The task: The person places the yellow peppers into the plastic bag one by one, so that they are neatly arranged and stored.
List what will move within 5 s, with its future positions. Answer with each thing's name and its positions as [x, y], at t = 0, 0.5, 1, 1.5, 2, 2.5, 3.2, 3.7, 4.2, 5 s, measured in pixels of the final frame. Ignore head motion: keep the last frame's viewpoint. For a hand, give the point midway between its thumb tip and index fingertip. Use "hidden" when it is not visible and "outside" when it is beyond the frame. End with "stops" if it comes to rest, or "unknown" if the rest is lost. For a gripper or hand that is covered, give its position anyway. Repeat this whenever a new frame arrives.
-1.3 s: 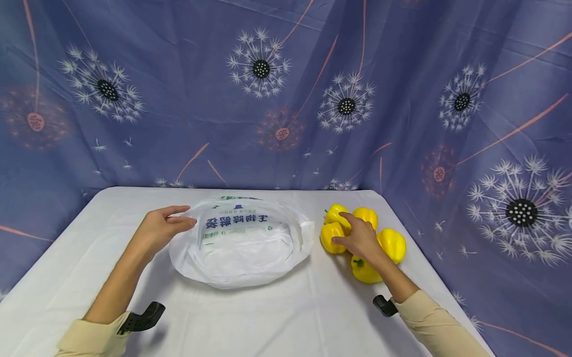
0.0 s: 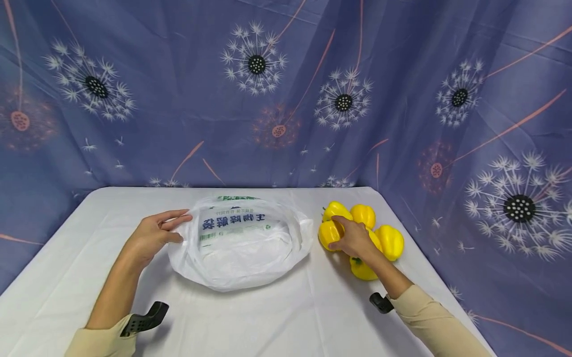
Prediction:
yellow bell pepper: [330, 235] [330, 235] [329, 234] [329, 235] [328, 233] [327, 219] [321, 202] [299, 205] [271, 211] [239, 221]
right hand: [332, 232] [331, 233] [330, 233] [329, 233] [329, 230] [327, 217] [320, 201] [296, 204] [267, 210] [235, 222]

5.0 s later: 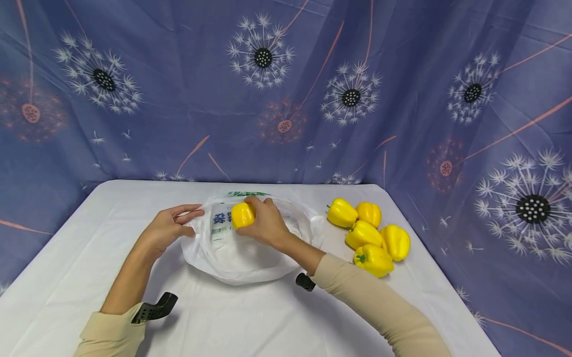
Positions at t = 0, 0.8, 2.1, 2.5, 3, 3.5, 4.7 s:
yellow bell pepper: [243, 216] [230, 221] [226, 223] stops
right hand: [239, 217] [225, 222] [223, 224] [224, 221] [226, 221] [226, 223] [232, 221]

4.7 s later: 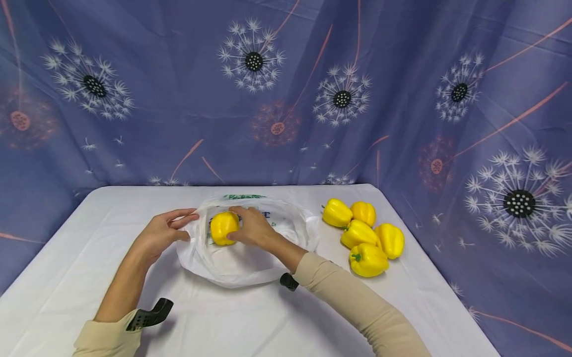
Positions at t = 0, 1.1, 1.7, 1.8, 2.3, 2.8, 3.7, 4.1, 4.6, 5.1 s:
right hand: [227, 224] [258, 227] [283, 218] [288, 215] [314, 217] [338, 221] [360, 241] [366, 250] [372, 260] [371, 261]

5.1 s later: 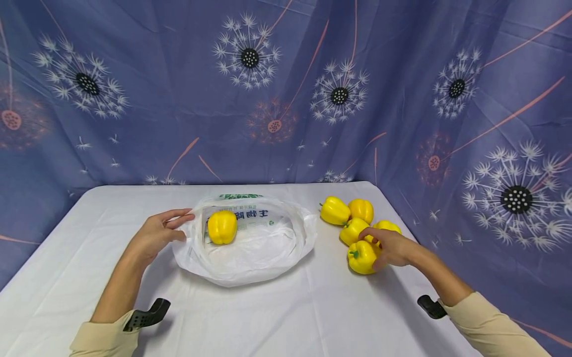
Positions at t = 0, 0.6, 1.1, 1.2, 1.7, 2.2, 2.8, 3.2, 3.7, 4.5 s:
yellow bell pepper: [365, 258] [365, 258] [365, 257] [364, 258] [357, 251] [349, 243] [341, 231] [332, 226] [325, 219] [305, 207]
right hand: [369, 259] [371, 260] [368, 259] [367, 258] [358, 250] [350, 241] [341, 227] [333, 220] [324, 213] [303, 202]

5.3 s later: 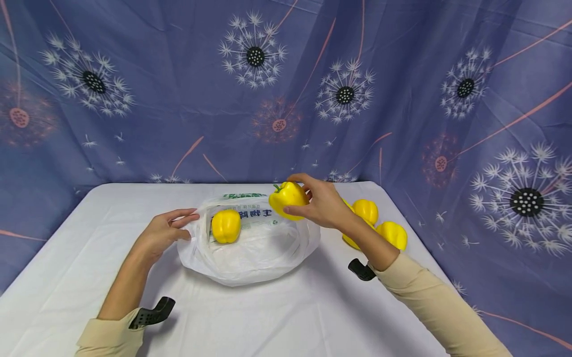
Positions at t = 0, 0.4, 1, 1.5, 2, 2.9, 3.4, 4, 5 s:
yellow bell pepper: [289, 201] [275, 203] [266, 211] [262, 220] [257, 224] stops
right hand: [286, 196] [271, 198] [261, 207] [257, 213] [251, 217] [251, 219] [253, 221] [259, 224] [255, 220]

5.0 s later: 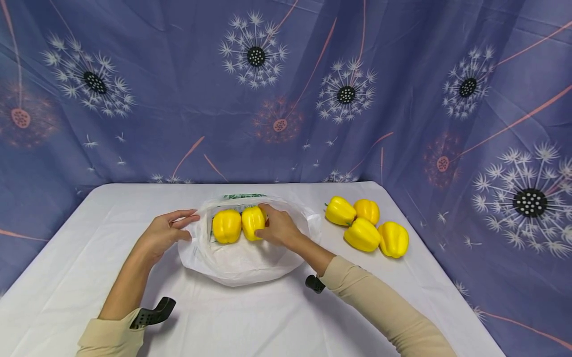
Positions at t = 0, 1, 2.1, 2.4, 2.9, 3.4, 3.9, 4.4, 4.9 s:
right hand: [256, 220] [264, 216] [286, 235] [295, 237] [309, 235] [316, 231] [319, 218] [325, 213] [334, 210]

